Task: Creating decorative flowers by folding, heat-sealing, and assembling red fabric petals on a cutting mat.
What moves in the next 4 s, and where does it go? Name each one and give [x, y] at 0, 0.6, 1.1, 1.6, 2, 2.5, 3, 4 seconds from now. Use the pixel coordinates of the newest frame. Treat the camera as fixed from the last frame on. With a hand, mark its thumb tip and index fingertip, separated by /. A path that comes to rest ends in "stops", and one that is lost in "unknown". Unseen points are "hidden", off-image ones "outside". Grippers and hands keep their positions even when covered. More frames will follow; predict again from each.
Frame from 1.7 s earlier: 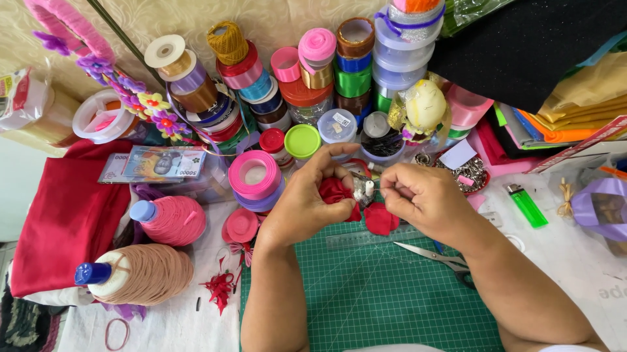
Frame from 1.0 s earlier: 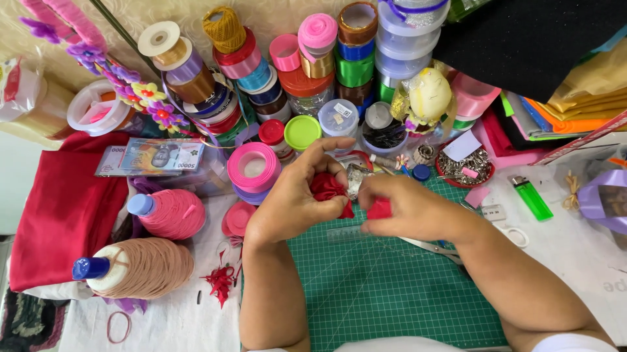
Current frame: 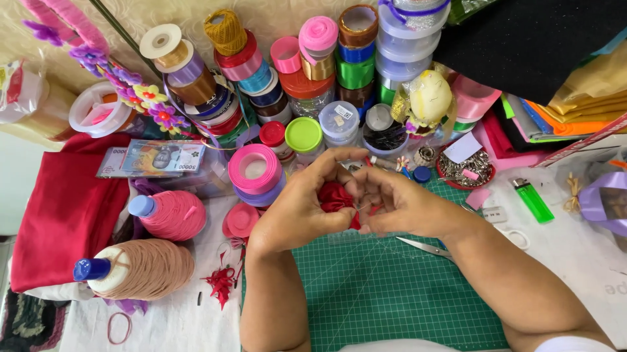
red fabric flower: [336, 198] [339, 198] [351, 178] [381, 155] [380, 161] [368, 164] [376, 159] [376, 170]
sewing needle with thread: hidden [357, 199] [371, 180] [391, 167] [393, 168] [384, 171] [389, 166] [385, 174]
left hand: [346, 212]/[367, 156] [349, 210]/[366, 153] [364, 189]/[350, 127] [381, 167]/[352, 121] [397, 184]/[372, 123] [376, 170]/[365, 128] [386, 165]/[385, 160] [376, 165]/[376, 133]
right hand: [360, 230]/[350, 195] [364, 201]/[360, 198] [374, 181]/[373, 176] [391, 168]/[389, 165] [396, 164]/[395, 166] [387, 168]/[383, 171] [393, 162]/[390, 163] [385, 171]/[386, 171]

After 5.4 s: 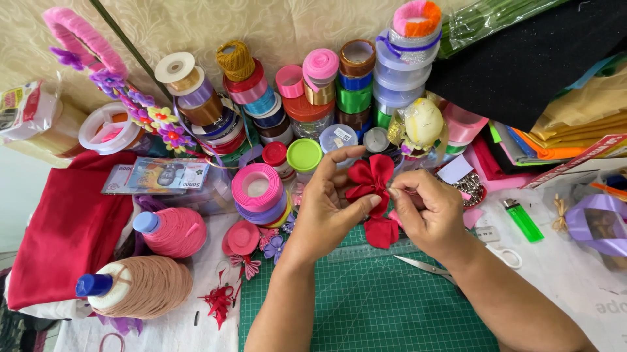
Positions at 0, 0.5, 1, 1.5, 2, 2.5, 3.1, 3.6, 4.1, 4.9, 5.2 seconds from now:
red fabric flower: [371, 182] [370, 177] [379, 185] [375, 177] [366, 171] [365, 183] [361, 194] [363, 202] [363, 199] [346, 192] [350, 189]
sewing needle with thread: [388, 189] [402, 176] hidden hidden hidden [384, 183] [386, 191] [386, 191] [386, 191] [404, 152] [367, 178]
left hand: [380, 199]/[364, 148] [375, 191]/[350, 142] [379, 195]/[362, 145] [377, 188]/[352, 141] [371, 183]/[345, 139] [384, 185]/[379, 164] [385, 196]/[372, 196] [378, 210]/[382, 198] [386, 205]/[385, 198] [362, 192]/[369, 186] [363, 187]/[369, 185]
right hand: [390, 187]/[386, 195] [404, 182]/[407, 168] [392, 181]/[392, 187] [437, 157]/[439, 159] [382, 184]/[378, 173] [381, 184]/[379, 186] [390, 190]/[390, 196] [392, 192]/[390, 202] [394, 195]/[390, 203] [404, 163]/[399, 156] [372, 184]/[364, 184]

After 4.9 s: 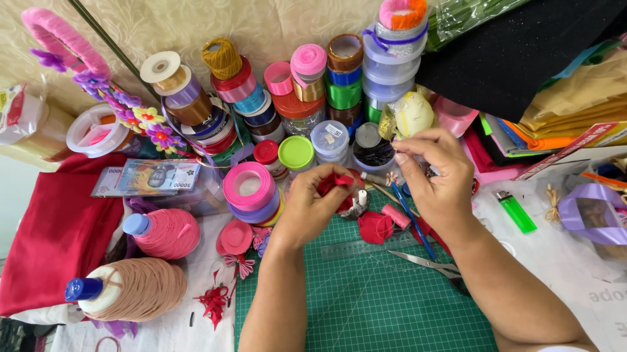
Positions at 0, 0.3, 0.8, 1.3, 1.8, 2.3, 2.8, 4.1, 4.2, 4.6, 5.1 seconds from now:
red fabric flower: [337, 188] [341, 185] [344, 178] [340, 175] [346, 179] [346, 179] [346, 179] [358, 186] [358, 189] stops
sewing needle with thread: [394, 146] [357, 174] [365, 170] [365, 171] [364, 169] [363, 168] [364, 171] [373, 171] hidden hidden hidden
left hand: [353, 187]/[360, 181] [354, 182]/[360, 180] [356, 172]/[361, 172] [354, 167]/[359, 169] [354, 173]/[362, 173] [360, 168]/[365, 173] [358, 168]/[363, 172] [360, 179]/[369, 169] [360, 180]/[370, 174] [368, 178]/[377, 180] [383, 172]/[380, 170]
right hand: [394, 156]/[389, 150] [363, 178]/[355, 179] [370, 173]/[368, 175] [374, 177]/[374, 177] [371, 172]/[369, 174] [368, 171]/[369, 166] [371, 171]/[365, 169] [381, 171]/[372, 177] stops

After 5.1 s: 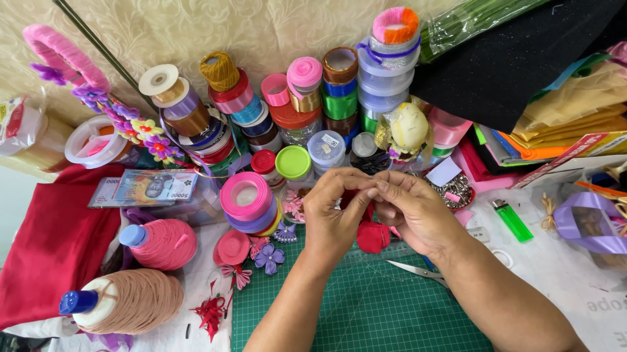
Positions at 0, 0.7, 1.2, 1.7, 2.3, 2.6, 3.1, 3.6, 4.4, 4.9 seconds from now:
red fabric flower: [356, 203] [355, 208] [360, 228] [362, 234] [369, 240] [367, 232] [365, 221] [357, 219] [368, 224] [366, 220]
sewing needle with thread: hidden [364, 197] [372, 202] [381, 196] [375, 197] [372, 198] [365, 191] [358, 193] hidden hidden
left hand: [376, 185]/[373, 183] [339, 175]/[342, 182] [360, 181]/[361, 188] [369, 193]/[369, 192] [386, 203]/[386, 202] [369, 189]/[369, 188] [362, 182]/[364, 185] [355, 182]/[357, 185] [370, 193]/[368, 195] [370, 197]/[364, 194]
right hand: [376, 182]/[367, 187] [364, 198]/[358, 198] [375, 203]/[369, 207] [385, 194]/[379, 199] [389, 175]/[378, 165] [374, 198]/[369, 190] [365, 189]/[366, 189] [363, 193]/[359, 198] [361, 203]/[356, 186] [362, 197]/[364, 196]

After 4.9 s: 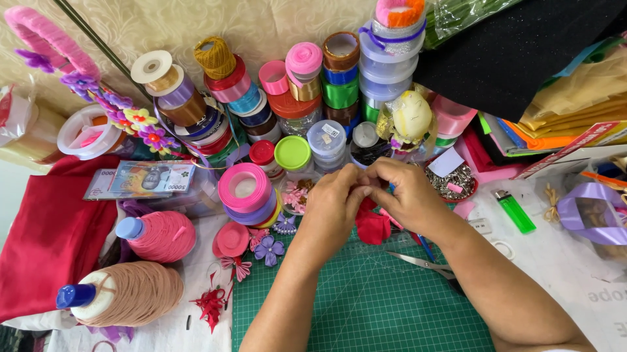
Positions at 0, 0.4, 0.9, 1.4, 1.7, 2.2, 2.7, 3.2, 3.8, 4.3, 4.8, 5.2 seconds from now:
red fabric flower: [367, 211] [358, 202] [367, 214] [369, 211] [364, 210] [364, 202] [369, 230] [374, 230] [371, 213] [362, 205] [367, 207] [370, 207]
sewing needle with thread: hidden hidden [376, 193] [377, 195] [368, 198] [373, 181] [382, 194] [387, 168] [369, 182] [362, 184] hidden hidden
left hand: [372, 187]/[365, 184] [363, 190]/[352, 165] [376, 191]/[378, 184] [363, 178]/[372, 182] [353, 173]/[364, 183] [340, 166]/[349, 172] [374, 187]/[374, 183] [372, 185]/[375, 186] [365, 175]/[366, 177] [359, 171]/[361, 175] [371, 176]/[371, 178] [371, 174]/[371, 178]
right hand: [364, 187]/[365, 186] [364, 179]/[368, 184] [379, 192]/[381, 195] [379, 205]/[380, 203] [373, 207]/[377, 212] [378, 180]/[380, 181] [387, 173]/[384, 176] [389, 163]/[379, 158] [370, 182]/[369, 180] [371, 181]/[363, 186] [368, 187]/[372, 179] [369, 181]/[374, 179]

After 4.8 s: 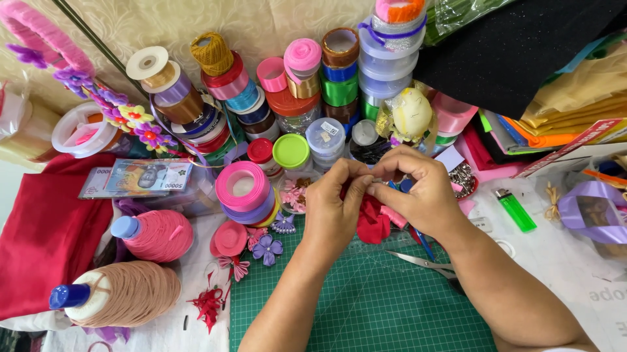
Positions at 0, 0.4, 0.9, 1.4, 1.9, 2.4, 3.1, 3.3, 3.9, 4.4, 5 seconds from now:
red fabric flower: [366, 205] [370, 206] [369, 205] [366, 205] [365, 204] [357, 198] [352, 202] [357, 210] [347, 218] [340, 216] [336, 214]
left hand: [371, 174]/[371, 177] [370, 172]/[370, 176] [371, 174]/[371, 175] [353, 168]/[357, 174] [348, 167]/[351, 172] [331, 159]/[336, 163] [335, 160]/[341, 165] [349, 164]/[353, 173] [342, 170]/[346, 173] [338, 167]/[341, 169] [338, 166]/[342, 168]
right hand: [368, 185]/[371, 177] [368, 179]/[373, 178] [373, 174]/[379, 182] [374, 181]/[378, 177] [377, 180]/[373, 182] [377, 180]/[365, 182] [372, 175]/[368, 171] [365, 178]/[364, 178] [370, 202]/[357, 194] [360, 201]/[361, 196] [378, 192]/[371, 185]

